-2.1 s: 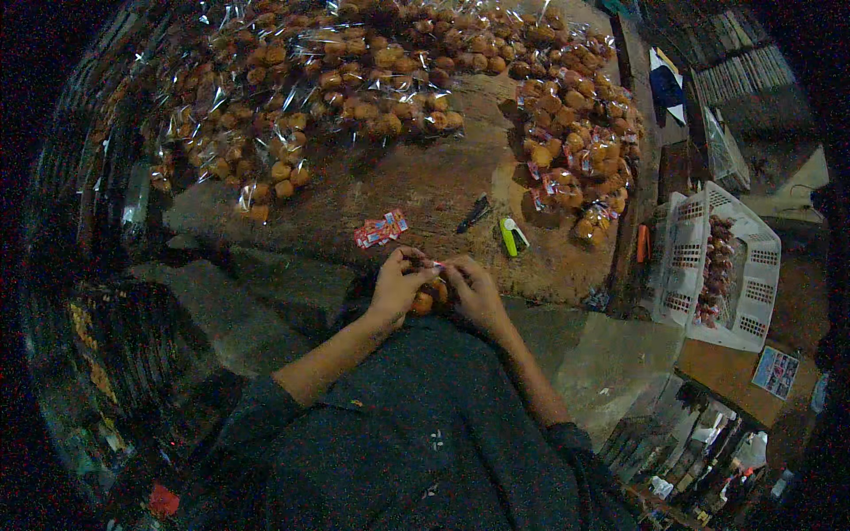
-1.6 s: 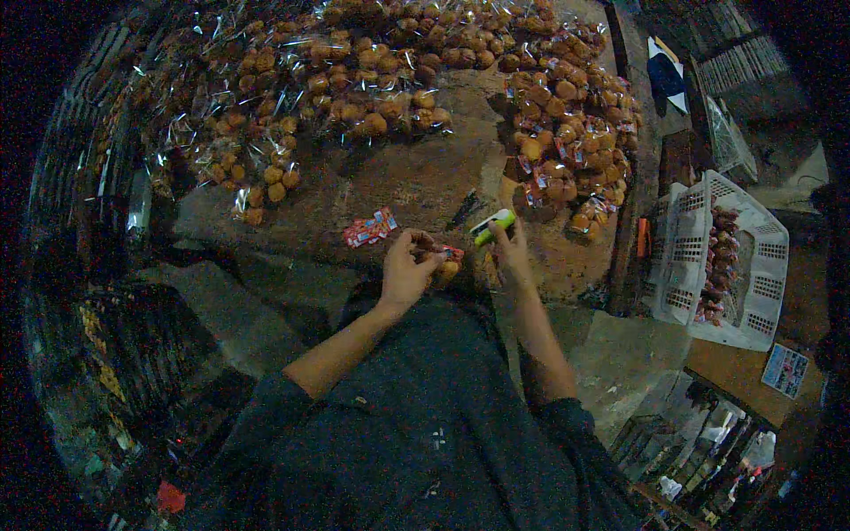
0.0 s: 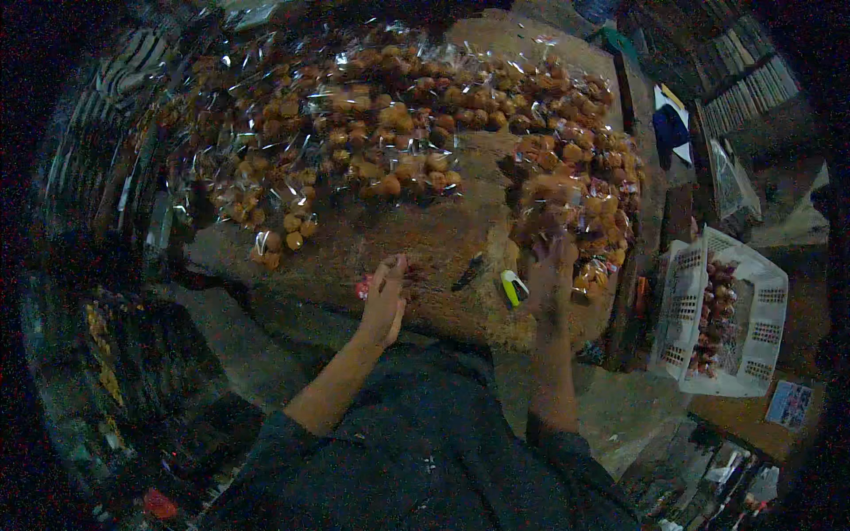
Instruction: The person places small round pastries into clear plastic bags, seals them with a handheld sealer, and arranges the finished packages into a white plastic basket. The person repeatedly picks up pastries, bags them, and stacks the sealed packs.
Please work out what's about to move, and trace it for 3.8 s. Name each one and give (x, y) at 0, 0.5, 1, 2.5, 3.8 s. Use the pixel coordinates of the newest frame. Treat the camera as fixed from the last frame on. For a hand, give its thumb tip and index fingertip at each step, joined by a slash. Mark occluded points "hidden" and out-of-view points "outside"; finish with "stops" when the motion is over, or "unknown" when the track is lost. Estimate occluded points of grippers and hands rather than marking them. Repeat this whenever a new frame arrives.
clear bag of pastries: hidden (469, 125) (461, 184) (336, 260) (425, 263)
small red and white label: hidden (338, 297) (378, 279) hidden hidden
left hand: (401, 263)/(408, 259) (325, 289)/(334, 288) (378, 273)/(379, 271) (331, 261)/(328, 247) (414, 277)/(423, 261)
right hand: (513, 254)/(502, 249) (459, 137)/(472, 141) (483, 175)/(488, 170) (358, 226)/(355, 222) (478, 242)/(462, 256)

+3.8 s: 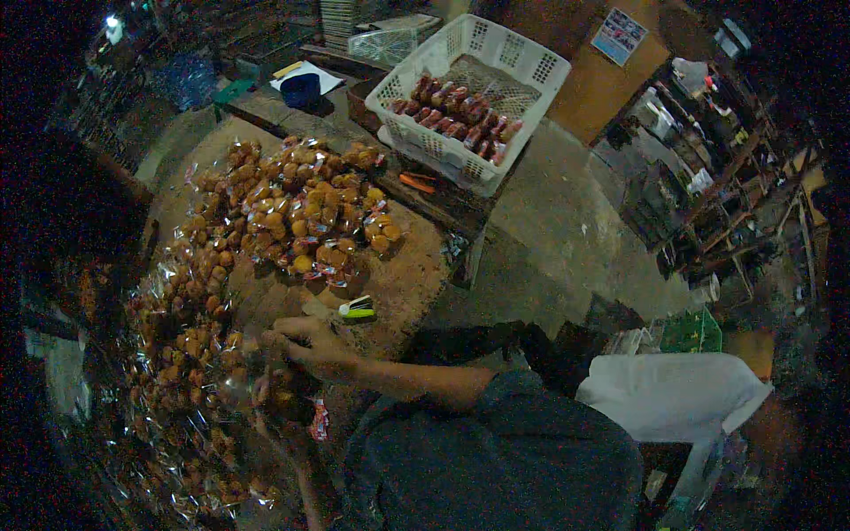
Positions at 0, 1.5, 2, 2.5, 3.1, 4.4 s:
clear bag of pastries: (276, 378) (240, 419) (249, 412) (267, 402) (270, 417) (343, 421)
left hand: (284, 392)/(286, 376) (253, 426)/(223, 418) (244, 406)/(240, 396) (253, 395)/(253, 385) (262, 414)/(256, 412) (324, 420)/(309, 420)
right hand: (269, 337)/(283, 350) (238, 389)/(228, 378) (244, 399)/(224, 396) (252, 385)/(244, 381) (259, 405)/(248, 406) (327, 388)/(316, 380)

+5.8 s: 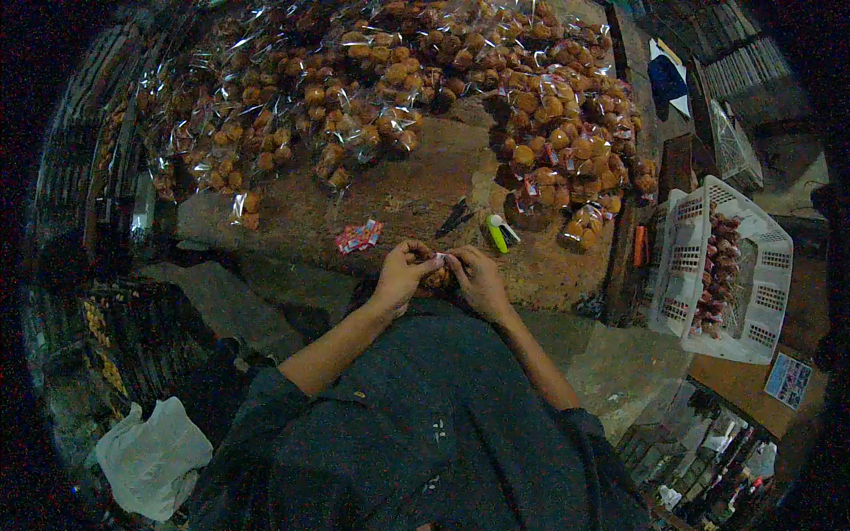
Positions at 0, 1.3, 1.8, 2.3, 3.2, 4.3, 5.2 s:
lime green stapler: (501, 232) (467, 240) (507, 244) (515, 257) stops
clear bag of pastries: (437, 276) (424, 261) (444, 267) (537, 186) hidden hidden hidden
heap of bagged pastries: (299, 100) (299, 100) (299, 100) (299, 100) (299, 100) (299, 100) (272, 87)
clear bag of pastries: (166, 175) (166, 175) (166, 175) (166, 175) (166, 175) (194, 132) hidden
left hand: (441, 263)/(430, 254) (430, 267)/(430, 244) (444, 255)/(437, 240) (426, 203)/(429, 202) (203, 208)/(208, 208) (185, 139)/(171, 143) (172, 149)/(169, 146)
right hand: (450, 261)/(449, 253) (452, 223)/(459, 232) (495, 238)/(518, 227) (538, 200)/(535, 199) (253, 131)/(265, 128) (183, 132)/(185, 125) (263, 33)/(264, 22)

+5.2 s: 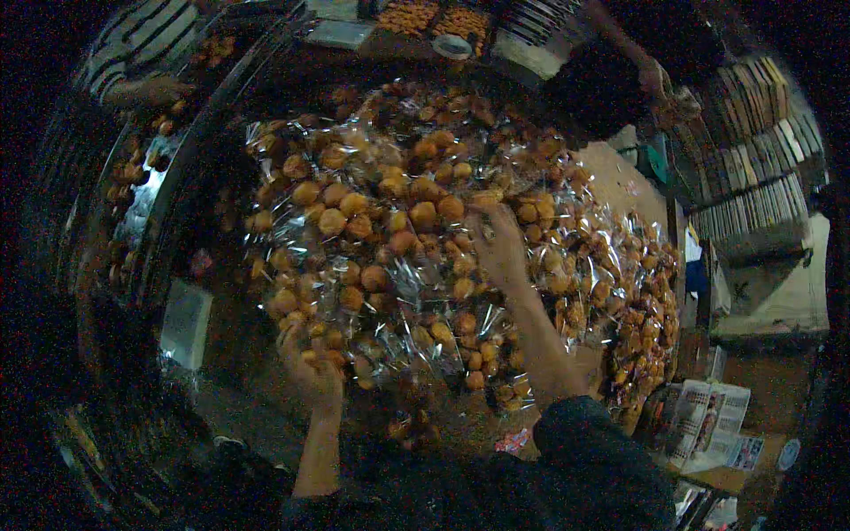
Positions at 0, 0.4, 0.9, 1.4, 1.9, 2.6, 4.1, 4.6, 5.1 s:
heap of bagged pastries: (392, 239) (417, 228) (431, 226) (430, 250) (427, 272) (430, 288) (413, 278) (386, 275) (404, 302)
left hand: (321, 341)/(299, 324) (500, 268)/(488, 228) (511, 235)/(500, 209) (498, 278)/(491, 240) (449, 338)/(433, 317) (434, 429)/(424, 417) (360, 352)/(330, 329) (274, 224)/(252, 213) (320, 277)/(293, 257)
right hand: (472, 221)/(475, 204) (541, 278)/(538, 246) (547, 246)/(549, 220) (498, 313)/(492, 283) (498, 363)/(503, 333) (448, 433)/(433, 419) (441, 337)/(440, 306) (295, 191)/(307, 143) (328, 250)/(336, 211)

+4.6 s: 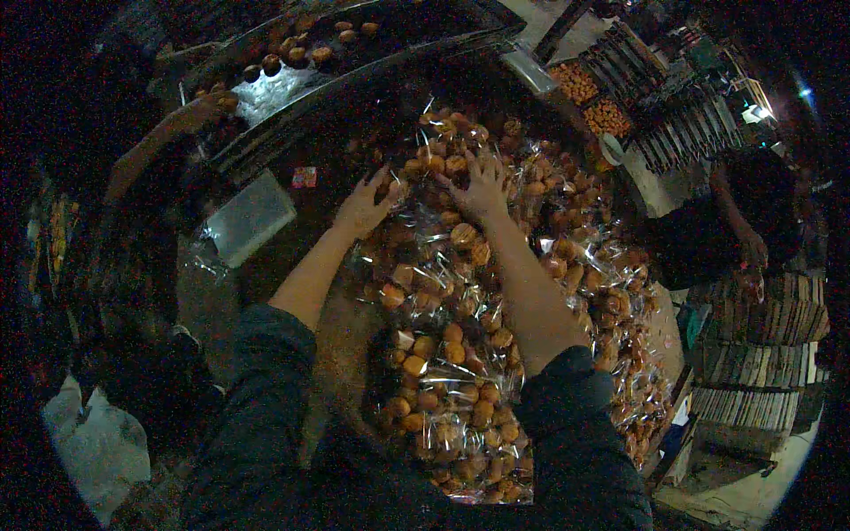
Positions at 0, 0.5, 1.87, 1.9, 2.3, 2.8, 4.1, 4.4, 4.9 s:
heap of bagged pastries: (458, 299) (458, 331) (447, 329) (448, 326) (528, 403) stops
clear bag of pastries: hidden (425, 124) (425, 124) (425, 124) (425, 124) (503, 145) hidden hidden hidden
left hand: (401, 193)/(380, 166) (411, 266)/(395, 231) (396, 243)/(395, 216) (391, 241)/(391, 215) (398, 126)/(393, 100) (472, 154)/(487, 136) (457, 470)/(455, 461) (466, 497)/(456, 501) (468, 481)/(455, 491)
right hand: (439, 179)/(473, 146) (433, 249)/(457, 219) (413, 212)/(429, 199) (416, 212)/(429, 196) (434, 131)/(444, 109) (493, 175)/(499, 146) (501, 487)/(495, 482) (528, 480)/(524, 475) (559, 476)/(548, 474)

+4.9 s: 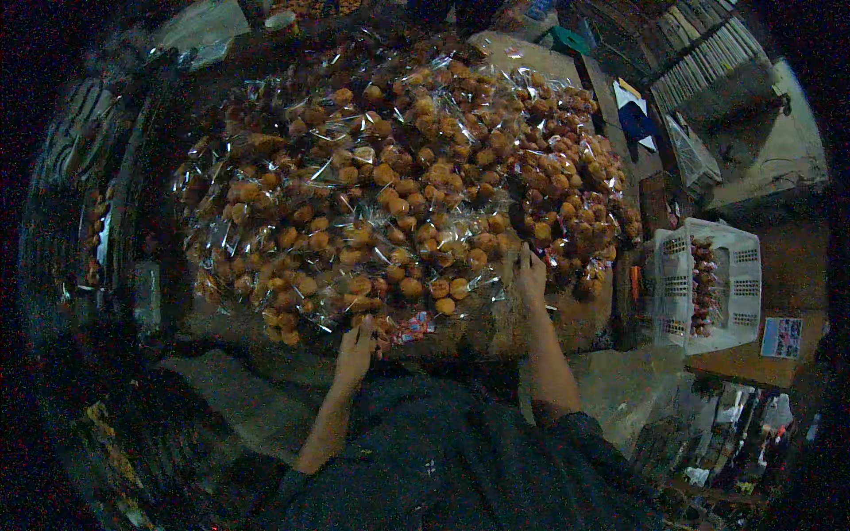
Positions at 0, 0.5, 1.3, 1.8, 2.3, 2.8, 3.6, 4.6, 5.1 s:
clear bag of pastries: (446, 289) (446, 289) (446, 289) (446, 289) (425, 292) (431, 297) (486, 311) (491, 316) (481, 312)
left hand: (369, 317)/(384, 340) (392, 321)/(402, 342) (434, 351)/(448, 372) (422, 349)/(437, 369) (406, 343)/(425, 358) (436, 317)/(414, 303) (478, 323)/(470, 310) (476, 308)/(479, 307) (474, 296)/(456, 287)
right hand: (520, 247)/(514, 255) (524, 243)/(514, 254) (491, 246)/(488, 250) (486, 242)/(486, 244) (397, 260)/(403, 252) (453, 301)/(457, 261) (508, 273)/(500, 280) (507, 293)/(497, 284) (490, 287)/(481, 286)

